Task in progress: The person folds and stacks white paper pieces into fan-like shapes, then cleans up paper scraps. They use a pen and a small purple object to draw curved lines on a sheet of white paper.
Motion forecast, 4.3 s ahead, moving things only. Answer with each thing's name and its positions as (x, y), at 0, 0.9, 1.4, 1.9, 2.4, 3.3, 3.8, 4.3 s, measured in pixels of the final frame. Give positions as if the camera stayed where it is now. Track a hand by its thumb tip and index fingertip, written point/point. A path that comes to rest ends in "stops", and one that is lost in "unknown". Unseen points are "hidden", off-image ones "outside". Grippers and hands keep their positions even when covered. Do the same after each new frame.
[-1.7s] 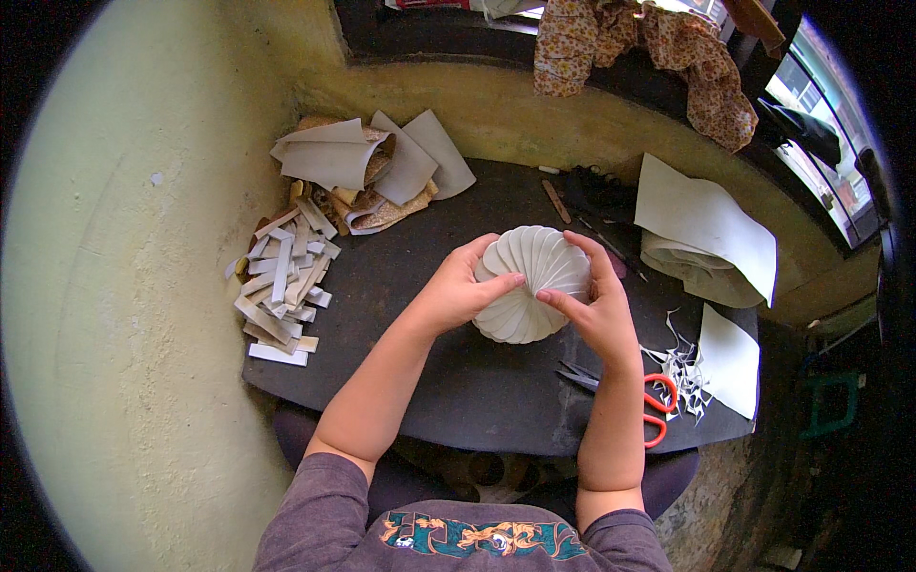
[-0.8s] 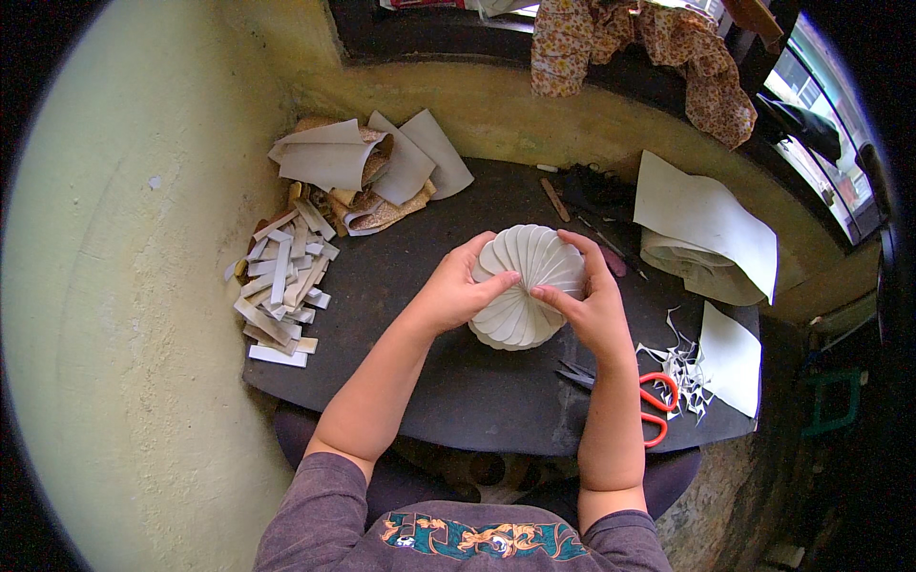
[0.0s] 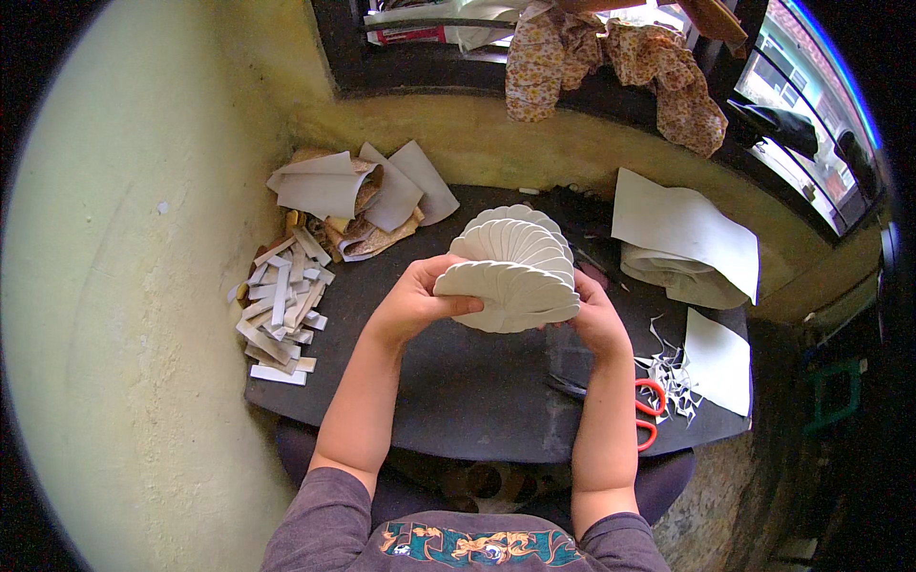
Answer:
white paper petal spiral: (511, 272) (507, 250) (496, 258) (492, 258) (497, 254) (501, 219) (503, 226) (506, 226)
left hand: (477, 306)/(482, 274) (437, 237)/(492, 243) (480, 267)/(481, 261) (478, 258)/(478, 256) (472, 258)/(476, 257) (452, 231)/(462, 219) (455, 244)/(451, 229) (440, 220)/(445, 235)
right hand: (554, 286)/(539, 277) (563, 273)/(558, 245) (550, 277)/(539, 253) (547, 279)/(535, 254) (553, 272)/(546, 247) (542, 255)/(541, 225) (540, 254)/(541, 228) (580, 260)/(587, 235)

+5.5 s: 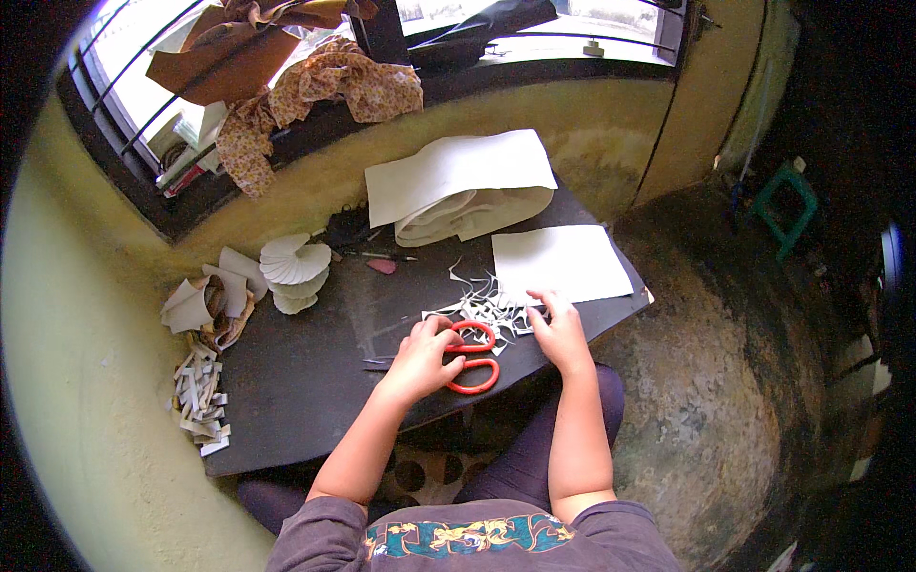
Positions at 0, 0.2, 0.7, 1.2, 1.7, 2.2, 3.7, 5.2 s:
red-handled scissors: (455, 359) (456, 358) (443, 357) (382, 286) (386, 295) (388, 284) (378, 284) (378, 284)
flat white paper sheet: (561, 265) (561, 265) (561, 265) (561, 265) (561, 265) (561, 265) (561, 265) (543, 192)
left hand: (460, 360)/(457, 341) (457, 356)/(459, 344) (448, 354)/(453, 341) (384, 279)/(387, 269) (391, 285)/(392, 274) (391, 275)/(391, 266) (475, 300)/(482, 290) (496, 215)/(488, 213)
right hand: (530, 310)/(531, 292) (520, 318)/(521, 298) (519, 320)/(521, 300) (518, 315)/(524, 297) (517, 309)/(527, 293) (518, 305)/(529, 292) (508, 316)/(514, 308) (511, 313)/(512, 310)

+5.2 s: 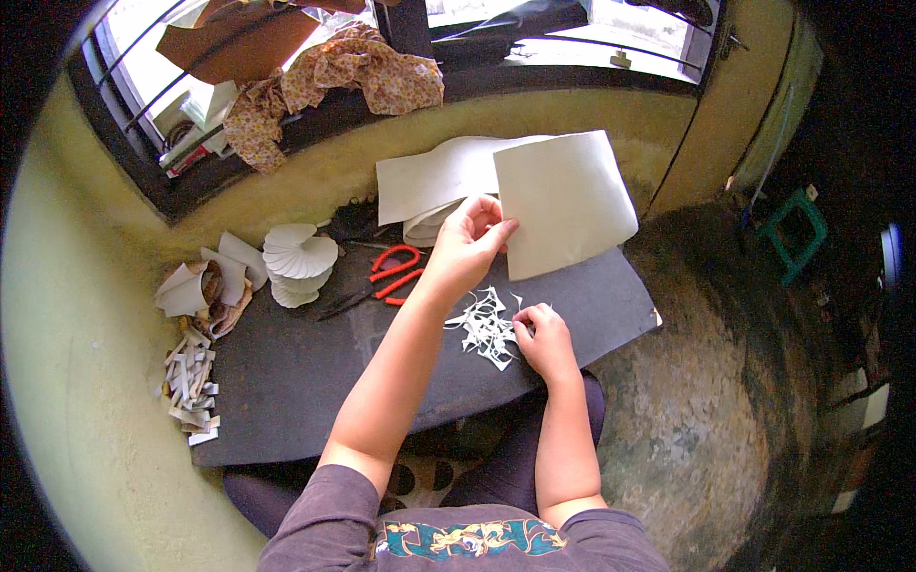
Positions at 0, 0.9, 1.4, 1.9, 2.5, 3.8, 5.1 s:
flat white paper sheet: (564, 204) (334, 388) (326, 392) stops
bunch of white paper scraps: (487, 327) (494, 319) (504, 316) (506, 329) (476, 322) (438, 352) (438, 353)
left hand: (513, 225)/(504, 222) (266, 402)/(267, 396) (367, 378)/(357, 361) (483, 362)/(483, 337) (465, 338)/(475, 324) (406, 321)/(434, 325) (404, 329)/(445, 328)
right hand: (517, 323)/(518, 320) (463, 332)/(478, 292) (466, 321)/(475, 316) (516, 317)/(511, 300) (492, 337)/(477, 304) (441, 369)/(425, 325) (448, 355)/(452, 351)

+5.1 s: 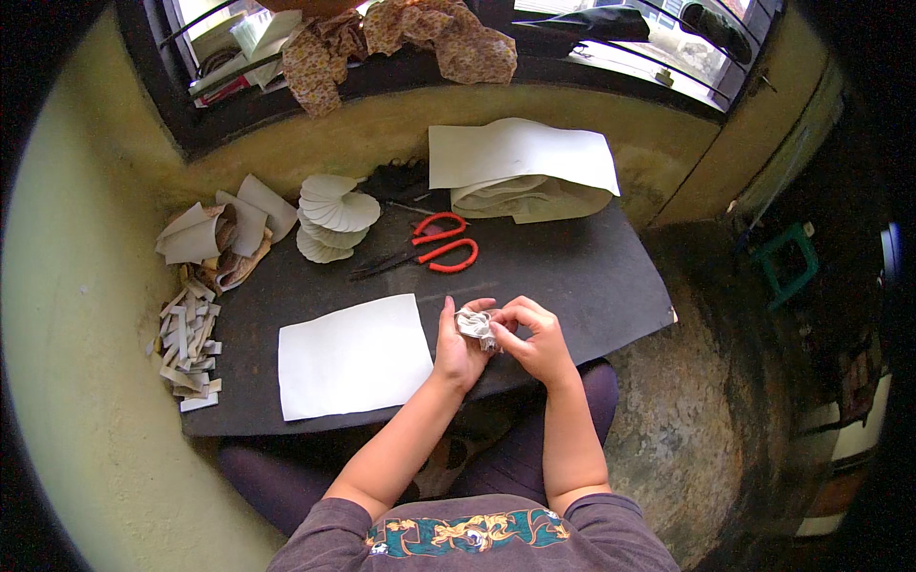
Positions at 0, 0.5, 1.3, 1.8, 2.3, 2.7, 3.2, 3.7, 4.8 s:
bunch of white paper scraps: (477, 326) (471, 324) (540, 319) (582, 286) (520, 301) (519, 310) (551, 304) (539, 321) (525, 309)
left hand: (447, 297)/(489, 301) (452, 297)/(482, 303) (462, 300)/(492, 293) (479, 299)/(508, 295) (520, 337)/(507, 290) (525, 342)/(517, 311) (519, 341)/(522, 313) (509, 332)/(515, 328) (509, 330)/(512, 319)
right hand: (497, 327)/(500, 324) (477, 352)/(472, 338) (541, 323)/(545, 312) (580, 290)/(581, 277) (533, 303)/(532, 272) (526, 303)/(514, 288) (568, 282)/(545, 281) (556, 284)/(537, 334) (507, 300)/(518, 284)

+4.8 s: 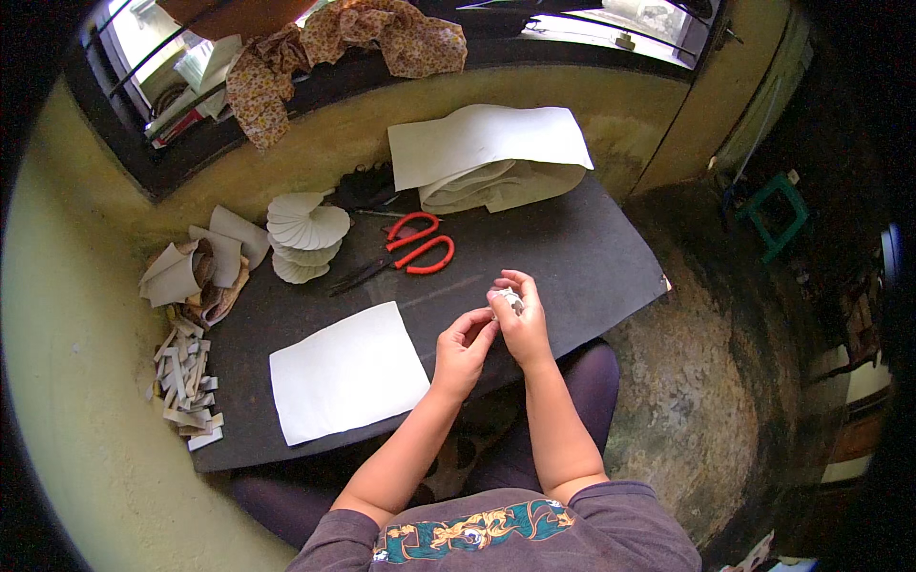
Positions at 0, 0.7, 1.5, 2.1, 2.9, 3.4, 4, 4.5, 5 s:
bunch of white paper scraps: (510, 300) (523, 298) (506, 305) (602, 269) stops
clear pen with black cap: (385, 213) (385, 213) (385, 213) (385, 213) (385, 213) (385, 222) (403, 234) (413, 198) (414, 180)
small purple petal template: (406, 232) (406, 232) (406, 232) (406, 232) (406, 232) hidden hidden (424, 218) (408, 202)
left hand: (496, 324)/(498, 312) (486, 326)/(488, 320) (476, 322)/(483, 311) (481, 328)/(486, 317) (391, 335)/(401, 322) (368, 318)/(370, 306) (377, 323)/(376, 312) (374, 315)/(375, 307) (374, 314)/(375, 306)
right hand: (490, 294)/(499, 275) (505, 286)/(499, 286) (518, 278)/(491, 301) (590, 275)/(607, 257) (422, 302)/(416, 269) (402, 232)/(401, 217) (411, 246)/(421, 231) (415, 214)/(422, 203) (407, 188)/(412, 183)

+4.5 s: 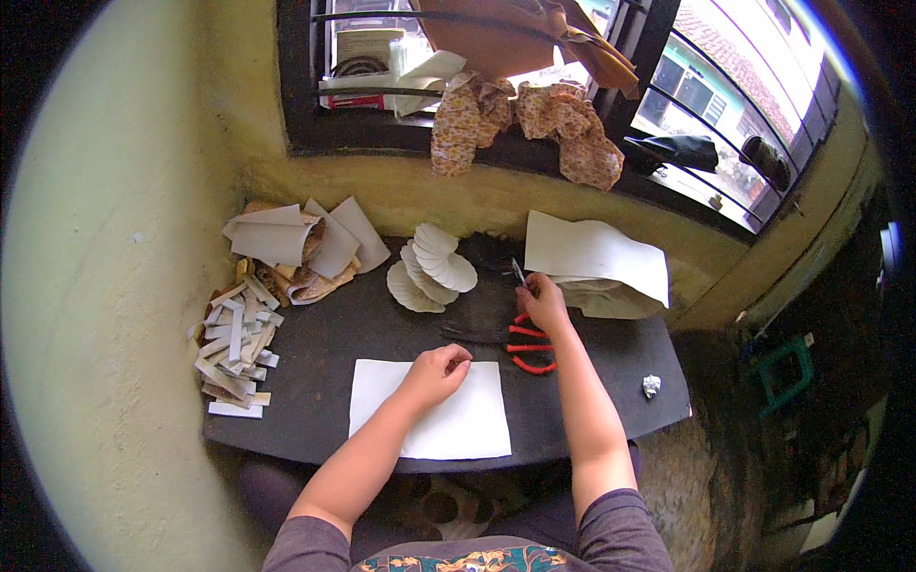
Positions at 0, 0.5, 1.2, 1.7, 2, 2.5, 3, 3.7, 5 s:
flat white paper sheet: (431, 409) (431, 409) (430, 410) (407, 402) (410, 402) (343, 371) (376, 370) (416, 383) (403, 380)
clear pen with black cap: (520, 277) (537, 265) (401, 317) (405, 346) (424, 327) (526, 293) (489, 306) (462, 320) (370, 378)
small purple petal template: (522, 297) (527, 281) (420, 347) (421, 370) (432, 361) (529, 335) (495, 343) (469, 356) (373, 387)
left hand: (467, 364)/(466, 357) (466, 364)/(465, 357) (406, 468)/(414, 395) (368, 418)/(356, 371) (368, 401)/(363, 373) (310, 374)/(304, 384) (296, 347)/(290, 332) (360, 361)/(353, 343) (347, 386)/(355, 368)
right hand: (516, 291)/(524, 285) (529, 269)/(533, 266) (410, 336)/(408, 326) (413, 358)/(411, 346) (434, 346)/(427, 332) (528, 312)/(517, 290) (490, 321)/(480, 301) (468, 341)/(460, 319) (379, 392)/(377, 374)

